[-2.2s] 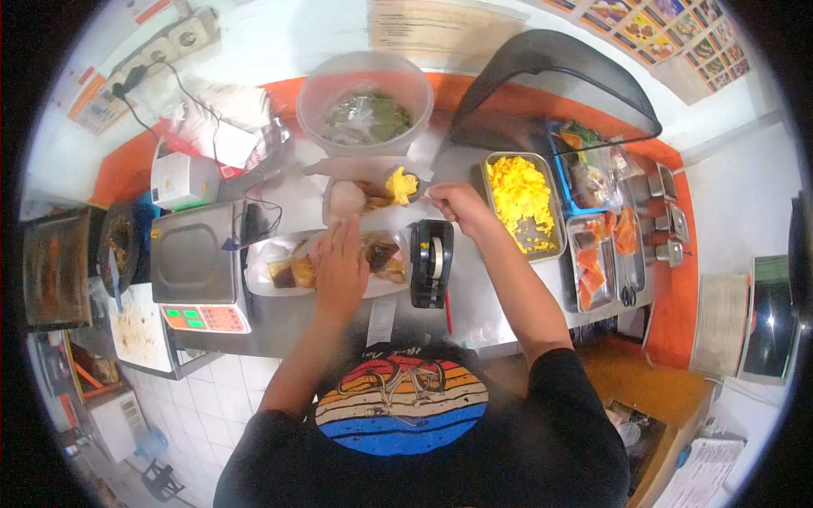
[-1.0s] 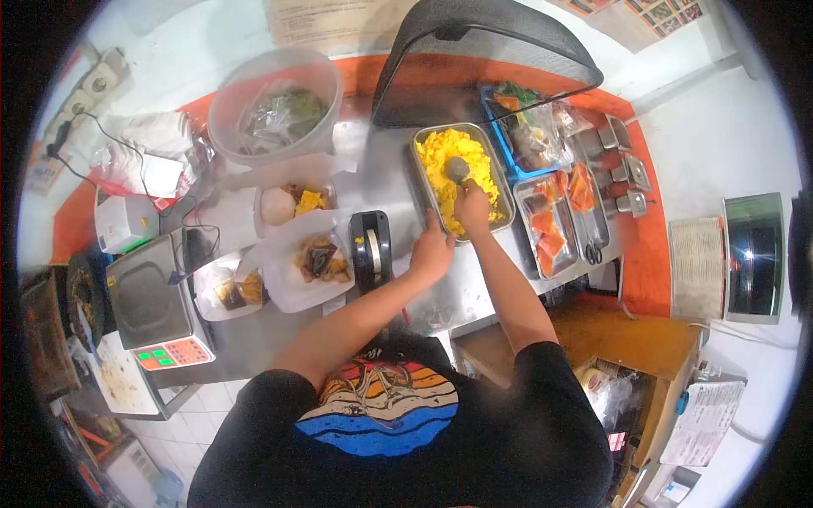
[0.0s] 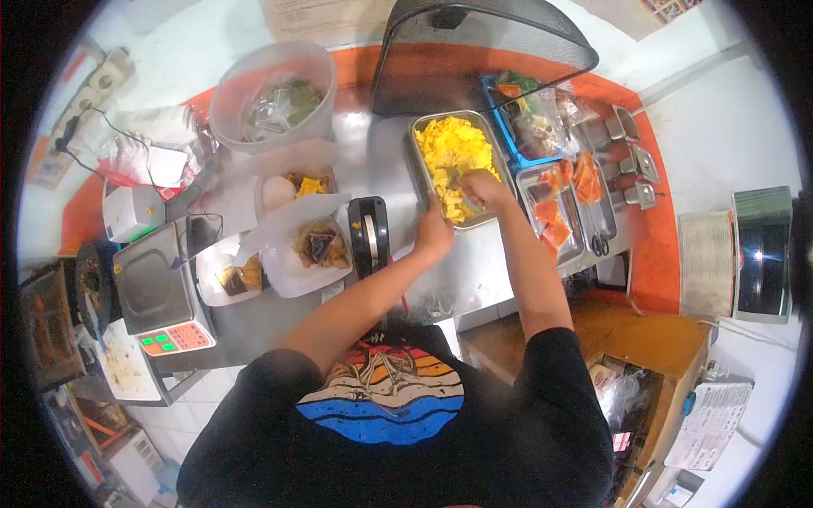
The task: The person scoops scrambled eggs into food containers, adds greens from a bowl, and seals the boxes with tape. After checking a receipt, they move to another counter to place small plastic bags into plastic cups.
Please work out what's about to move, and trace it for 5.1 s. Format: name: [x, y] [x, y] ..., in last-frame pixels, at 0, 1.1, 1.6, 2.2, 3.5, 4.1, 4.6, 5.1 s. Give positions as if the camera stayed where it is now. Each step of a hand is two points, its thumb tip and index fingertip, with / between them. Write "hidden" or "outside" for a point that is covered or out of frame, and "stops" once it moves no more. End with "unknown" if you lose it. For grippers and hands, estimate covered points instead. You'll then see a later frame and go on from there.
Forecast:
metal serving scoop: [466, 187] [322, 272] [315, 264] [464, 169] [452, 180] [447, 179] [442, 204] [440, 210]
left hand: [447, 221]/[426, 190] [318, 326]/[326, 326] [332, 312]/[337, 314] [453, 262]/[438, 231] [455, 205]/[440, 186] [425, 199]/[419, 192] [429, 209]/[426, 198] [430, 208]/[426, 197]
right hand: [456, 181]/[462, 191] [341, 279]/[341, 271] [339, 274]/[338, 264] [474, 186]/[474, 183] [471, 192]/[470, 189] [463, 193]/[460, 188] [457, 214]/[456, 213] [453, 216]/[453, 220]

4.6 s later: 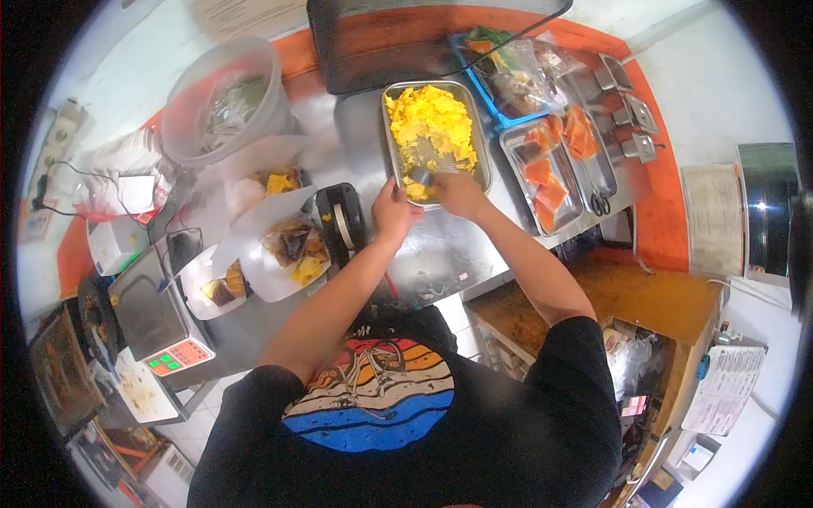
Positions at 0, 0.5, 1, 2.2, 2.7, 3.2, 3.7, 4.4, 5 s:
metal serving scoop: [420, 178] [419, 186] [439, 181] [231, 268] [303, 181] [452, 151] stops
small plastic packet of greens: hidden hidden hidden hidden hidden hidden hidden [193, 301] [214, 296]
left hand: [404, 187]/[400, 175] [405, 186]/[400, 174] [404, 178]/[400, 185] [236, 365]/[246, 358] [191, 332]/[201, 326] [237, 105]/[239, 88] [240, 93]/[241, 81] [181, 308]/[183, 281] [189, 313]/[173, 302]
right hand: [435, 188]/[435, 187] [431, 192]/[431, 195] [450, 168]/[446, 173] [241, 288]/[239, 281] [302, 229]/[302, 223] [479, 174]/[484, 165] [479, 209]/[484, 199] [275, 260]/[274, 240] [209, 109]/[212, 107]

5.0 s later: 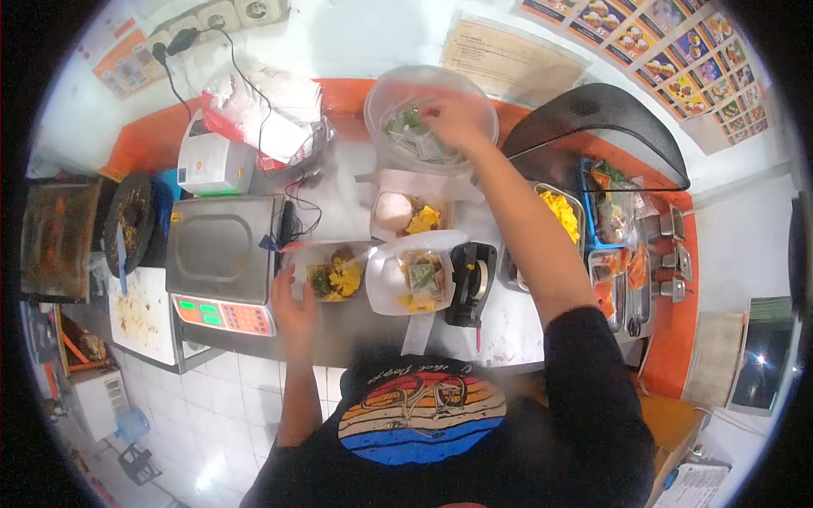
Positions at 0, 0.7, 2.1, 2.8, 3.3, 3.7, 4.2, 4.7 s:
orange Mang Katsu takeaway box: [410, 277] [410, 277] [379, 329] stops
small plastic packet of greens: hidden [448, 148] [411, 213] stops
left hand: [306, 287]/[292, 267] [286, 293]/[278, 279] [343, 366]/[342, 357] [349, 356]/[341, 358] [351, 356]/[343, 355] [351, 361]/[339, 344] [361, 371]/[348, 345] [359, 369]/[359, 355]
right hand: [424, 121]/[423, 119] [438, 150]/[439, 143] [428, 322]/[425, 314] [421, 339]/[426, 332] [423, 334]/[422, 324] [422, 343]/[412, 319] [412, 357]/[410, 324] [419, 347]/[408, 331]

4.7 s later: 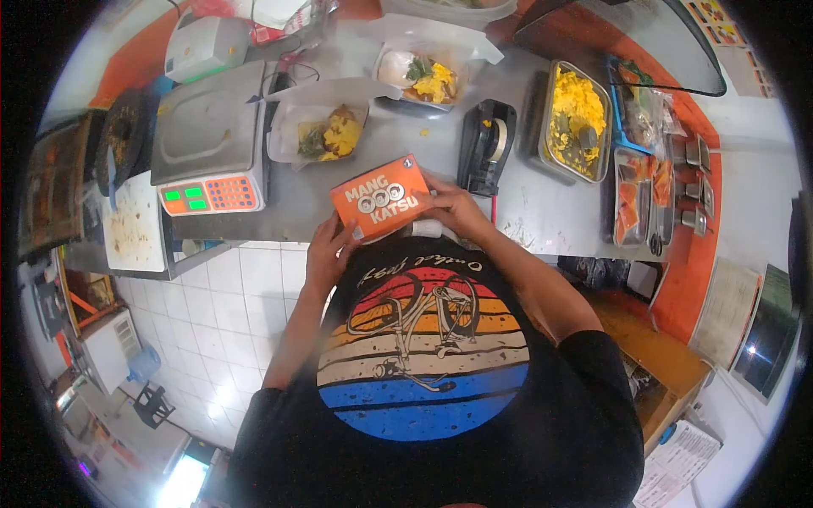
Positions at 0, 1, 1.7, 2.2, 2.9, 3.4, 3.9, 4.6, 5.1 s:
orange Mang Katsu takeaway box: [381, 198] [397, 168] [406, 162] [438, 170] [568, 234] [563, 220] stops
orange Mang Katsu takeaway box: [318, 128] [318, 128] [318, 128] [318, 128] [320, 128] [319, 128] [324, 131] [341, 156] [347, 164]
left hand: [354, 241]/[354, 222] [401, 200]/[407, 166] [408, 197]/[401, 146] [442, 198]/[423, 129] [336, 167]/[328, 160] [283, 145]/[276, 126] [268, 140]/[268, 132] [310, 185]/[306, 183] [313, 197]/[306, 192]
right hand: [426, 214]/[413, 191] [493, 169]/[501, 169] [467, 214]/[467, 212] [446, 187]/[476, 195] [585, 243]/[586, 239] [567, 210]/[576, 203] [385, 104]/[386, 92] [376, 146]/[381, 138] [384, 154]/[395, 145]

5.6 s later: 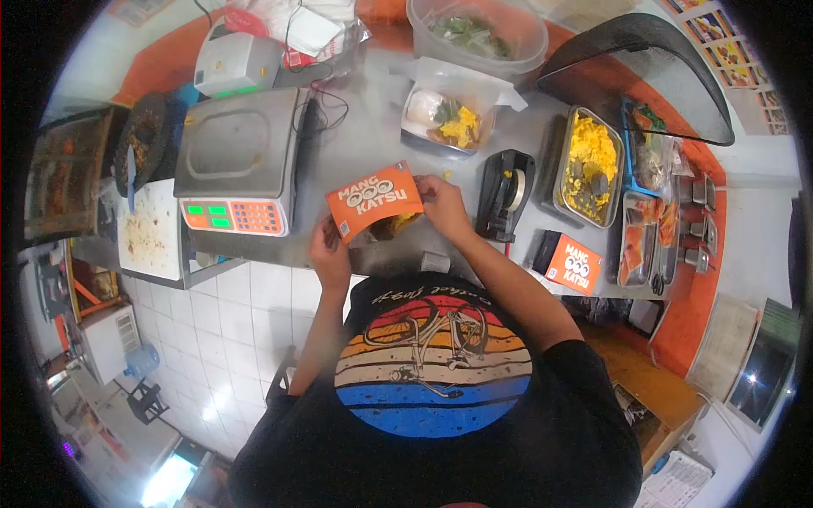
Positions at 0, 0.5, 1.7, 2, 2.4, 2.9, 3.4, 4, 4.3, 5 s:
orange Mang Katsu takeaway box: [375, 202] [374, 206] [375, 208] [376, 203] [388, 196] [389, 198] [405, 196] [456, 216] [483, 210] [580, 272]
left hand: [347, 231]/[337, 216] [372, 255]/[337, 216] [356, 250]/[349, 229] [355, 246]/[354, 226] [389, 223]/[380, 185] [390, 227]/[383, 186] [402, 232]/[395, 183] [454, 245]/[435, 180] [474, 252]/[467, 184] [412, 164]/[417, 150]
right hand: [414, 202]/[415, 182] [412, 233]/[410, 184] [417, 229]/[406, 207] [417, 219]/[409, 205] [423, 214]/[416, 201] [519, 219]/[525, 219] [484, 254]/[484, 256] [462, 233]/[487, 237] [481, 221]/[521, 203] [590, 282]/[590, 286]

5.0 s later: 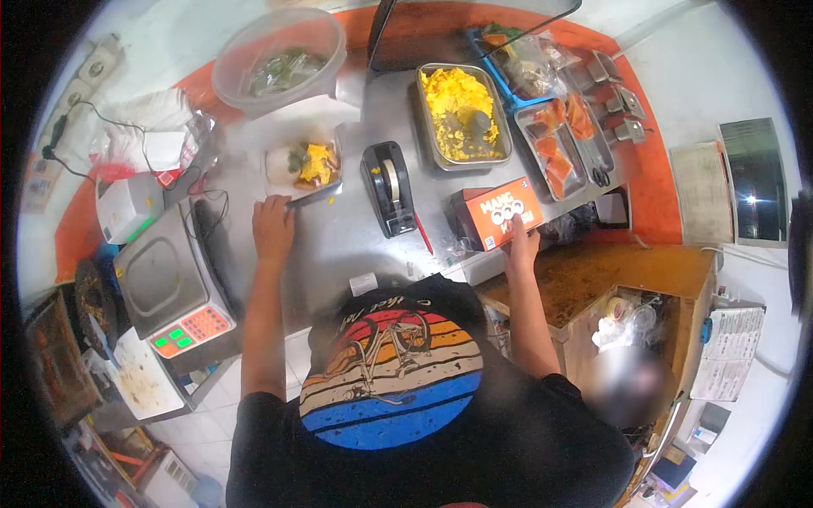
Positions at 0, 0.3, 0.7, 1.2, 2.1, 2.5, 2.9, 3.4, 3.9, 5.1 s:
orange Mang Katsu takeaway box: [302, 166] [295, 205] [281, 241] [281, 235] [287, 244] [289, 246] [292, 249] [295, 240] stops
left hand: [290, 213]/[288, 199] [291, 249]/[288, 244] [240, 269]/[226, 262] [262, 269]/[253, 263] [277, 279]/[257, 255] [286, 283]/[262, 258] [291, 288]/[277, 270] [307, 264]/[288, 229] [306, 266]/[286, 232] [322, 265]/[277, 235]
right hand: [516, 218]/[522, 220] [518, 219]/[516, 224] [487, 186]/[499, 179] [328, 212]/[326, 205] [325, 250]/[313, 214] [327, 258]/[317, 220] [336, 255]/[317, 234] [357, 234]/[348, 220] [411, 227]/[419, 219] [374, 223]/[388, 218]

